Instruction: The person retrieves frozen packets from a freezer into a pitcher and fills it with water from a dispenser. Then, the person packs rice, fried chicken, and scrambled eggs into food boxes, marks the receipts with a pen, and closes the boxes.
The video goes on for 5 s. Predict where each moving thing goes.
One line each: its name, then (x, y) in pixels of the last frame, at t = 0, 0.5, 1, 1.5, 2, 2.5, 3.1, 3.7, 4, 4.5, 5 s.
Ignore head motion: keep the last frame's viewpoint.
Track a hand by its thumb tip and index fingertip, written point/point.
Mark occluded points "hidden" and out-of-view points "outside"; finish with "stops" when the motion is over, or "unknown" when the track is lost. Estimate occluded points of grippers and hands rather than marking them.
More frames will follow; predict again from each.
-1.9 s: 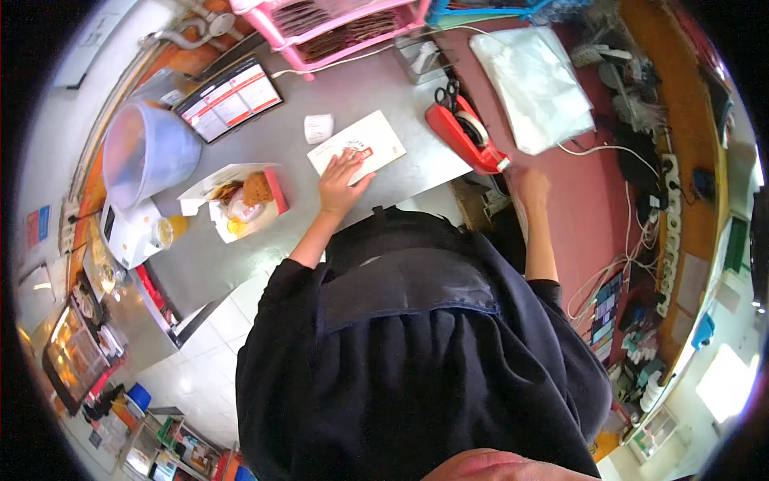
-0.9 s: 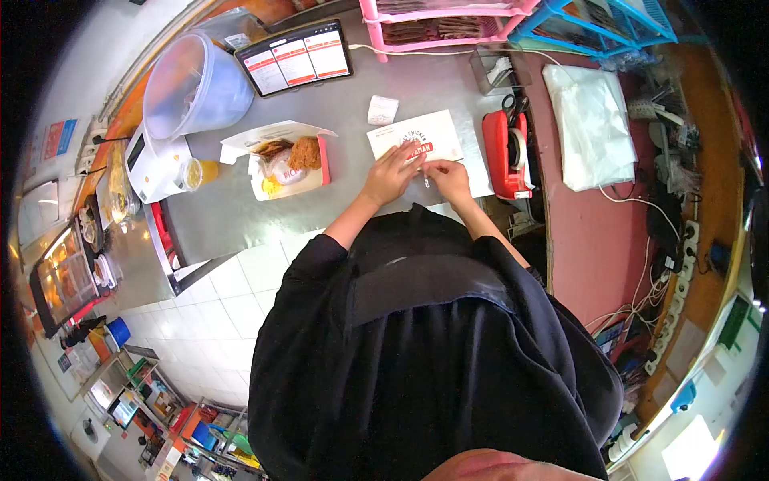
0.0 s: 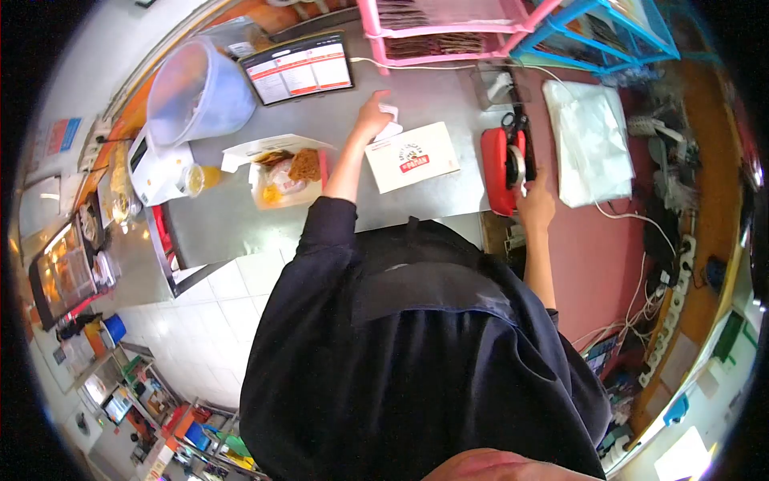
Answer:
white paper receipt: (387, 121) (440, 159) (438, 162) (440, 162) (434, 154) (434, 155) (427, 143) (429, 151) stops
left hand: (396, 115)/(387, 94) (443, 170)/(441, 146) (443, 172)/(438, 143) (443, 172)/(436, 142) (440, 169)/(422, 129) (439, 171)/(410, 124) (313, 180)/(281, 169) (255, 192)/(252, 183) (253, 180)/(252, 174) (243, 186)/(246, 173) (253, 193)/(250, 183)
right hand: (509, 192)/(542, 167) (521, 194)/(518, 196) (517, 228)/(515, 229) (516, 234)/(513, 238) (457, 186)/(462, 184) (452, 138)/(468, 130) (407, 147)/(431, 120) (311, 182)/(297, 164) (305, 164)/(297, 149) (303, 163)/(300, 150) (306, 175)/(302, 159)

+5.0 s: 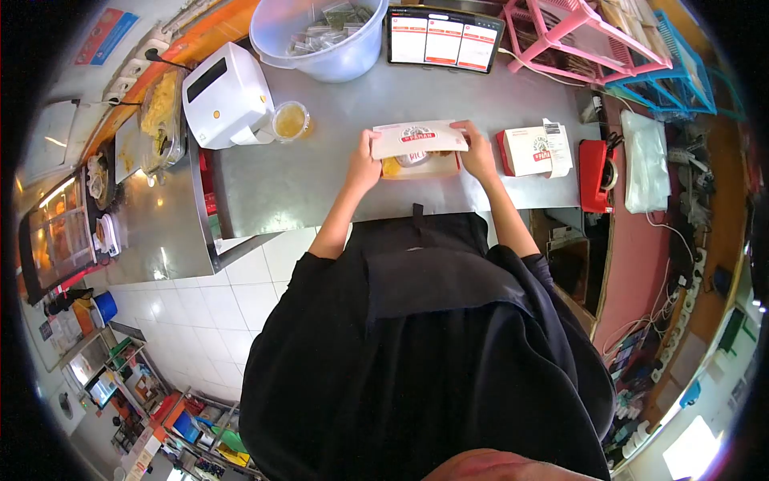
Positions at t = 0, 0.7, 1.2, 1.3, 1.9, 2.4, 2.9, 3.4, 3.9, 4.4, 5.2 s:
white fried chicken and rice box with red logo: (419, 148) (417, 156) (417, 157) (418, 158) (420, 159) (425, 163) (426, 162) (422, 162) (415, 162) (426, 149) (425, 147)
left hand: (377, 149)/(377, 137) (378, 151)/(370, 145) (385, 158)/(371, 126) (392, 172)/(388, 120) (396, 188)/(409, 130) (395, 199)/(408, 137) (396, 195)/(407, 137) (408, 194)/(411, 141) (429, 193)/(429, 155) (435, 179)/(446, 151) (435, 174)/(445, 156)
right hand: (456, 142)/(455, 125) (455, 142)/(459, 137) (450, 151)/(451, 123) (451, 168)/(436, 127) (455, 181)/(425, 141) (418, 205)/(420, 207) (410, 202)/(407, 205) (437, 188)/(415, 165) (434, 188)/(422, 149) (472, 160)/(473, 153) (605, 189)/(603, 193)

